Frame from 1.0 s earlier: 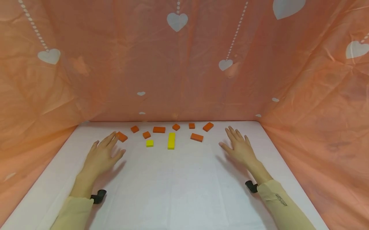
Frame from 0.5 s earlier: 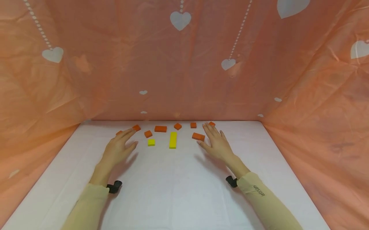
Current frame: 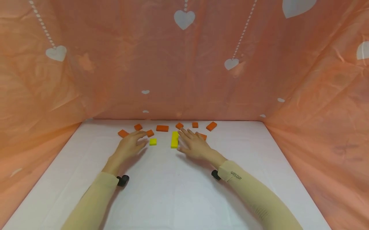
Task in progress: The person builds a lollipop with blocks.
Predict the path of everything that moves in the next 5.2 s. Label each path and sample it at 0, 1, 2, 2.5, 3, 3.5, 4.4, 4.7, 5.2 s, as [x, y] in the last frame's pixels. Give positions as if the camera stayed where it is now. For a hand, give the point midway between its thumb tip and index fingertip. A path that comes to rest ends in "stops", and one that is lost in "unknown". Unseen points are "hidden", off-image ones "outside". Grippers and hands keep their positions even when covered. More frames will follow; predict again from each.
long yellow block: [175, 139] [175, 140] [177, 141] [179, 154] [179, 169] [181, 172] stops
small yellow square block: [153, 142] [154, 142] [158, 141] [168, 139] [179, 141] [180, 146] [181, 154] stops
left hand: [145, 138] [151, 145] [154, 143] [165, 142] [175, 144] [177, 148] [179, 155] stops

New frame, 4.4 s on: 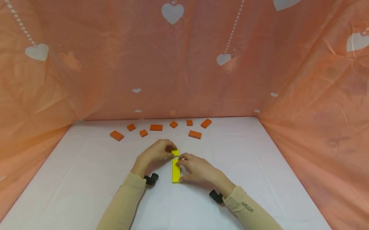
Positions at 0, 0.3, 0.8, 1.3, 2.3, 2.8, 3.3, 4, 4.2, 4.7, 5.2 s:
orange rectangular block: [195, 134] [195, 134] [195, 134] [195, 134] [195, 134] [195, 134] [195, 134] [194, 135] [195, 135] [188, 134] [180, 146]
left hand: [173, 154] [173, 153] [173, 154] [174, 156] [173, 153] [170, 151] [176, 167] [175, 174] stops
right hand: [176, 174] [176, 174] [176, 174] [176, 174] [176, 171] [193, 141] [199, 136] [197, 136] [197, 136] [191, 135] [182, 146]

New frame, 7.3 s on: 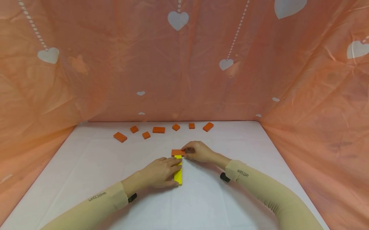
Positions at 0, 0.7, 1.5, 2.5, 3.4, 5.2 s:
small orange square block: [191, 126] [191, 126] [192, 126] [191, 127] [179, 136] [175, 147]
right hand: [181, 154] [187, 138] [191, 126] [188, 128] [177, 137] [172, 147]

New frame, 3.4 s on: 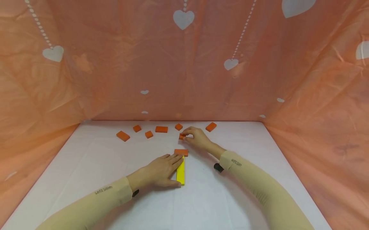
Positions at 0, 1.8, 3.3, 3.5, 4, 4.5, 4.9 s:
small orange square block: [182, 136] [178, 147] stops
right hand: [180, 137] [175, 146] [177, 127] [176, 127] [176, 127] [177, 128] [180, 133]

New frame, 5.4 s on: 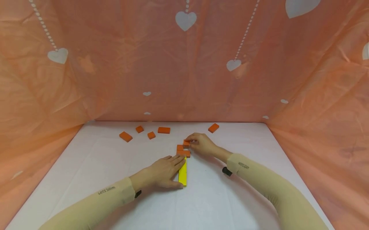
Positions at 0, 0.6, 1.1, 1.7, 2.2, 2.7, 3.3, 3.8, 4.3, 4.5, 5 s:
orange rectangular block: [126, 137] [126, 137] [126, 137] [126, 137] [126, 137] [126, 137] [126, 137] [126, 137] [126, 137] [127, 137] [138, 136]
right hand: [185, 143] [185, 147] [185, 148] [185, 147] [188, 146] [184, 154] [182, 160] [182, 161] unknown

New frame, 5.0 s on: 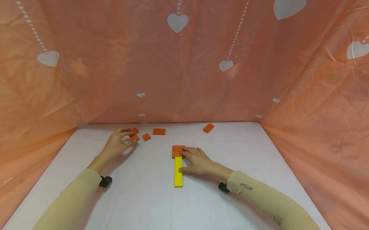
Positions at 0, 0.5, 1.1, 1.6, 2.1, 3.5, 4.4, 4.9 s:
orange rectangular block: [133, 137] [151, 139] [165, 146] [168, 146] stops
left hand: [132, 137] [151, 141] [164, 147] [167, 147] [168, 147] [169, 148] [182, 162] [181, 163]

